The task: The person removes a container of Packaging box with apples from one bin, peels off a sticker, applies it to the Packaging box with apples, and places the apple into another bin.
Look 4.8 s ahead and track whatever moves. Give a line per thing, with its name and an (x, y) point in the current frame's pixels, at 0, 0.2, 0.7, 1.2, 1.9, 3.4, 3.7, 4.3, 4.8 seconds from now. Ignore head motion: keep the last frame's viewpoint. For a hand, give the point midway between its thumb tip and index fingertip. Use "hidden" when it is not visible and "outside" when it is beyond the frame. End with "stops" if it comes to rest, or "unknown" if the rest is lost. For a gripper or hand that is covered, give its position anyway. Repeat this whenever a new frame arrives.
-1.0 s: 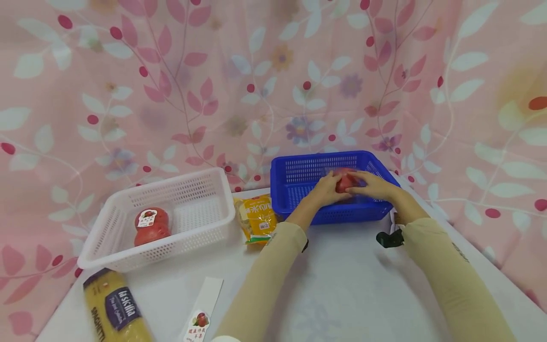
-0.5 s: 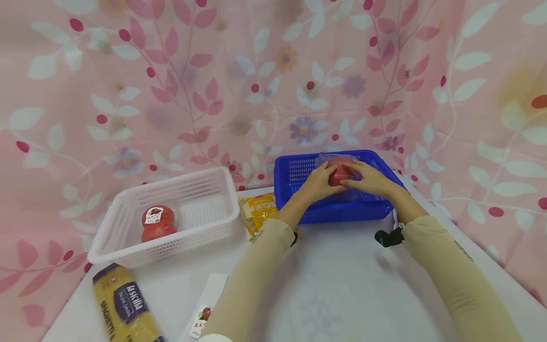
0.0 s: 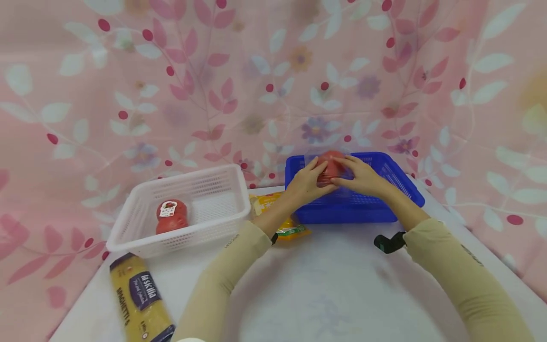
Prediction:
clear plastic box of red apples: (331, 168) (321, 167) (302, 180) (286, 203) (277, 253) (278, 277) stops
left hand: (332, 173) (323, 173) (302, 191) (285, 223) (273, 281) (250, 283) (233, 282) (223, 311) (222, 315)
right hand: (333, 169) (324, 169) (308, 183) (296, 211) (293, 266) (298, 295) stops

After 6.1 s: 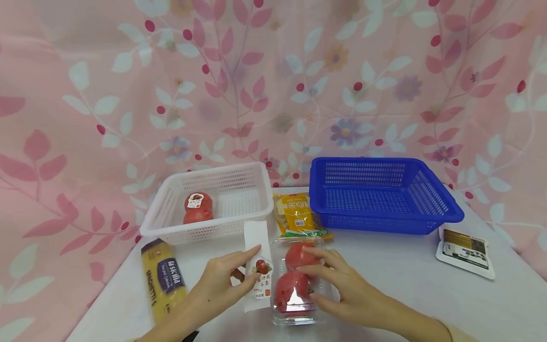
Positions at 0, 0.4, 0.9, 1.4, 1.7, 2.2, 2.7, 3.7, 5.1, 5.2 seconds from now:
apple label sticker: (262, 278) (282, 271) (288, 281) (289, 289) (287, 291) (287, 287) (286, 288) (297, 296) (306, 263) (302, 262)
white sticker backing strip: (258, 265) (275, 256) (281, 268) (284, 272) (280, 269) (273, 264) (261, 256) (238, 256) (224, 265) (224, 265)
left hand: (260, 264) (275, 262) (285, 269) (284, 277) (280, 276) (270, 264) (254, 255) (234, 252) (260, 275) (268, 275)
right hand: (302, 284) (291, 267) (290, 266) (293, 274) (297, 280) (299, 291) (299, 297) (301, 303) (304, 256) (303, 255)

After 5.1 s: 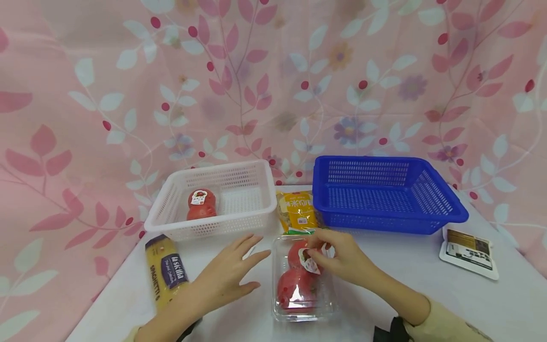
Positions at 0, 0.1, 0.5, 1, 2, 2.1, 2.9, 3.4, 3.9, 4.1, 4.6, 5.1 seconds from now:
clear plastic box of red apples: (301, 277) (301, 277) (301, 277) (301, 277) (301, 277) (301, 277) (301, 277) (302, 277) (301, 276) (299, 274) (285, 253) (264, 216)
apple label sticker: (309, 260) (305, 260) (303, 262) (303, 263) (303, 265) (304, 266) (300, 264) (303, 264) (301, 262) (300, 261) (287, 238) (265, 203)
left hand: (263, 272) (271, 273) (283, 281) (295, 277) (301, 299) (301, 302) (297, 310) (292, 290) (299, 293) (299, 293) (286, 273) (267, 231)
right hand: (307, 254) (306, 253) (305, 252) (302, 254) (295, 252) (296, 254) (295, 268) (311, 273) (306, 289) (304, 288) (290, 265) (268, 228)

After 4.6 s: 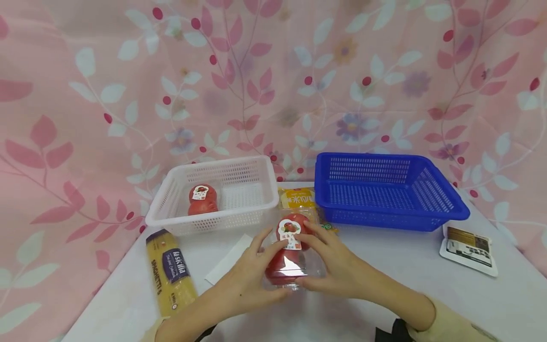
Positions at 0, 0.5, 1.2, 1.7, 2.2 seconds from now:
clear plastic box of red apples: (290, 249) (269, 212) (241, 185) (237, 190) (238, 192)
apple label sticker: (290, 234) (269, 199) (243, 167) (239, 175) (240, 178)
left hand: (288, 269) (270, 227) (240, 180) (236, 181) (238, 189)
right hand: (293, 261) (272, 224) (245, 176) (238, 179) (237, 186)

